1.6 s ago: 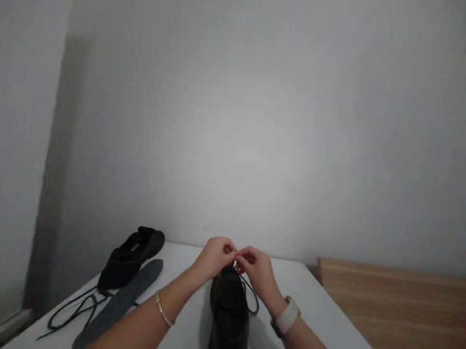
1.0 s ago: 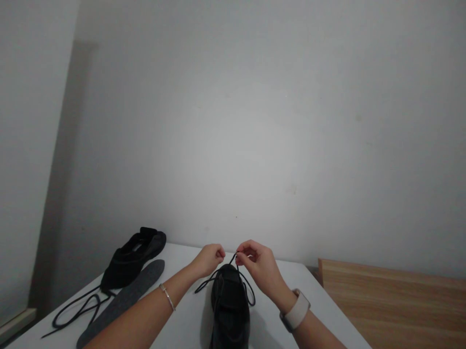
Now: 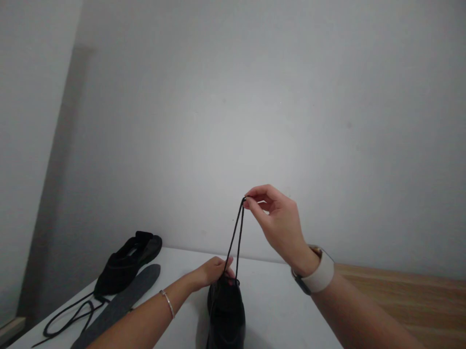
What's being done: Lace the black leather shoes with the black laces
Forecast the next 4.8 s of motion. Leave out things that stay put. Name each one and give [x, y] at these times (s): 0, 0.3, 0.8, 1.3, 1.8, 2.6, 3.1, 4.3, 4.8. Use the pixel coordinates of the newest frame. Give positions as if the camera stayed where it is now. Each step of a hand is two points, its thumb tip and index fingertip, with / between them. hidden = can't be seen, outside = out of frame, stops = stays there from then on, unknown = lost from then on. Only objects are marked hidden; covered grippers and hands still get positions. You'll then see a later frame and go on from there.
black shoelace: [237, 242] [235, 243] [238, 236] [246, 231] [242, 253] [238, 280] [238, 283] [226, 285] [227, 283]
left hand: [236, 259]/[236, 282] [223, 267]/[239, 281] [238, 298]/[239, 287] [235, 265]/[231, 252] [259, 213]/[260, 221] [152, 239]/[155, 238] [200, 254]/[198, 262] [208, 288]/[212, 290] [211, 286]/[213, 288]
right hand: [250, 199]/[247, 197] [244, 201]/[240, 200] [255, 193]/[253, 189] [266, 190]/[267, 187] [262, 195]/[266, 194] [314, 262]/[317, 261] [268, 265]/[265, 262] [237, 287]/[238, 287] [239, 286]/[239, 289]

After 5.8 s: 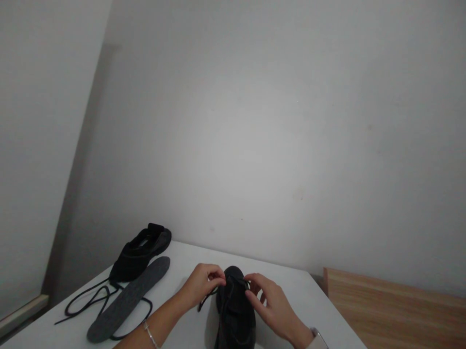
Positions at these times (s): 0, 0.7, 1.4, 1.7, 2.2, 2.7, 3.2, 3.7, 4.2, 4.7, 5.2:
black shoelace: [233, 284] [229, 285] [228, 284] [229, 285] [243, 277] [251, 257] [252, 285] [242, 286] [244, 286] [246, 288] [252, 280]
left hand: [226, 281]/[226, 284] [224, 286]/[226, 282] [225, 285]/[227, 280] [225, 284]/[227, 281] [214, 288]/[221, 284] [253, 259]/[257, 262] [224, 240]/[226, 252] [230, 284]/[221, 292] [239, 277]/[233, 288] [235, 269]/[231, 281] [257, 261]/[250, 275]
right hand: [248, 293]/[244, 283] [250, 284]/[241, 285] [241, 284]/[232, 283] [239, 279]/[231, 284] [246, 256]/[246, 260] [258, 226]/[257, 228] [296, 228]/[294, 230] [252, 287]/[258, 306] [264, 299]/[274, 313] [262, 301]/[268, 324] [250, 266]/[248, 284]

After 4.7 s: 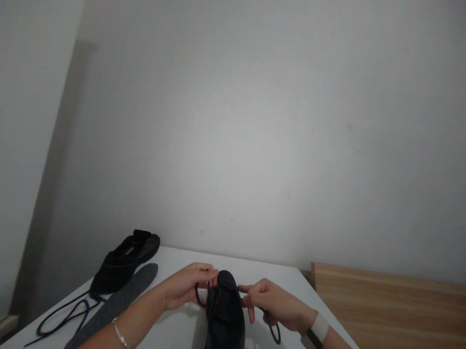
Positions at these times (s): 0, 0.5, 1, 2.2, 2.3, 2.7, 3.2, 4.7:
black shoelace: [230, 289] [233, 280] [235, 268] [233, 286] [232, 286] [228, 287] [229, 288] [239, 277]
left hand: [219, 271]/[216, 283] [239, 262]/[233, 276] [231, 274]/[227, 267] [213, 279]/[213, 279] [214, 288]/[216, 288] [204, 293]/[211, 294] [207, 294]/[214, 298] [229, 237]/[232, 242]
right hand: [246, 300]/[251, 322] [231, 267]/[230, 285] [250, 254]/[247, 261] [244, 293]/[244, 295] [244, 294]/[243, 297] [245, 294]/[242, 297] [244, 296]/[240, 298] [247, 241]/[248, 246]

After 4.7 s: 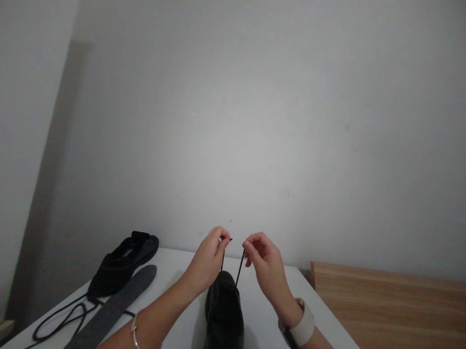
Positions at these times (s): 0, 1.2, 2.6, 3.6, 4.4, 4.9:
black shoelace: [237, 278] [233, 273] [231, 293] [229, 292] [236, 280] [230, 279]
left hand: [228, 238]/[231, 243] [234, 260]/[236, 244] [210, 298]/[216, 302] [218, 307]/[230, 299] [225, 264]/[226, 268] [232, 268]/[234, 267]
right hand: [245, 242]/[246, 247] [245, 252]/[242, 258] [243, 296]/[243, 299] [238, 304]/[227, 296] [242, 260]/[241, 264] [229, 265]/[229, 269]

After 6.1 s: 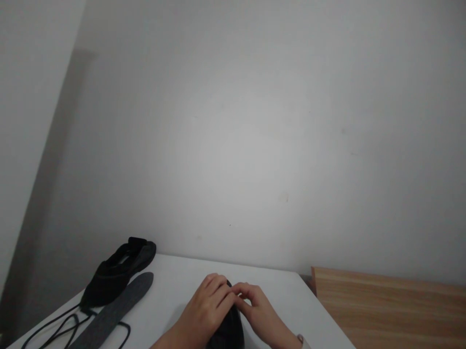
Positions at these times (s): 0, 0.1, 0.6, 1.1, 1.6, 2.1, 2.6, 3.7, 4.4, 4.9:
black leather shoe: [230, 323] [229, 321] [229, 325] [229, 325] [229, 325] [229, 325] [232, 329] [223, 323] [286, 290] [304, 294]
black shoelace: [233, 295] [233, 292] [236, 298] [243, 302] [238, 299] [240, 299] [243, 299] [289, 274] stops
left hand: [233, 303]/[237, 302] [230, 299]/[234, 303] [222, 301]/[222, 310] [238, 303]/[240, 309] [233, 295]/[234, 303] [224, 302]/[234, 304] [238, 306]/[239, 301] [180, 320]/[181, 315] [107, 283]/[113, 268] [120, 265]/[122, 264]
right hand: [232, 296]/[228, 293] [232, 293]/[230, 295] [248, 292]/[247, 296] [241, 295]/[240, 301] [242, 307]/[240, 310] [237, 293]/[233, 295] [235, 295]/[227, 297] outside/[222, 348] [297, 299]/[297, 295] [317, 302]/[314, 292]

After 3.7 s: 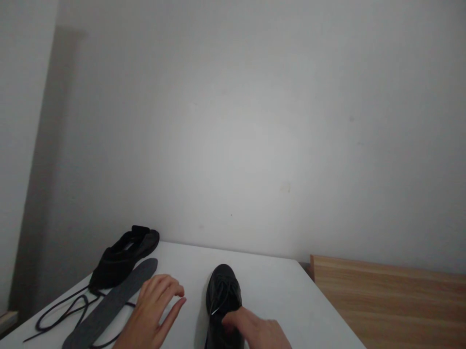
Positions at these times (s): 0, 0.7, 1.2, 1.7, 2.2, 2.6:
black leather shoe: [224, 305] [285, 276] [302, 279] stops
black leather shoe: [123, 259] [123, 259] [127, 255] [166, 242] [219, 281] [222, 297]
left hand: [182, 302]/[183, 298] [111, 268]/[117, 255] [123, 252]/[125, 250] [161, 266]/[164, 264] [230, 312]/[222, 323] [214, 306]/[218, 285]
right hand: [224, 345]/[223, 327] [295, 284]/[295, 281] [314, 287]/[311, 278] [285, 276]/[283, 267] [233, 283]/[232, 280] [238, 294]/[236, 290]

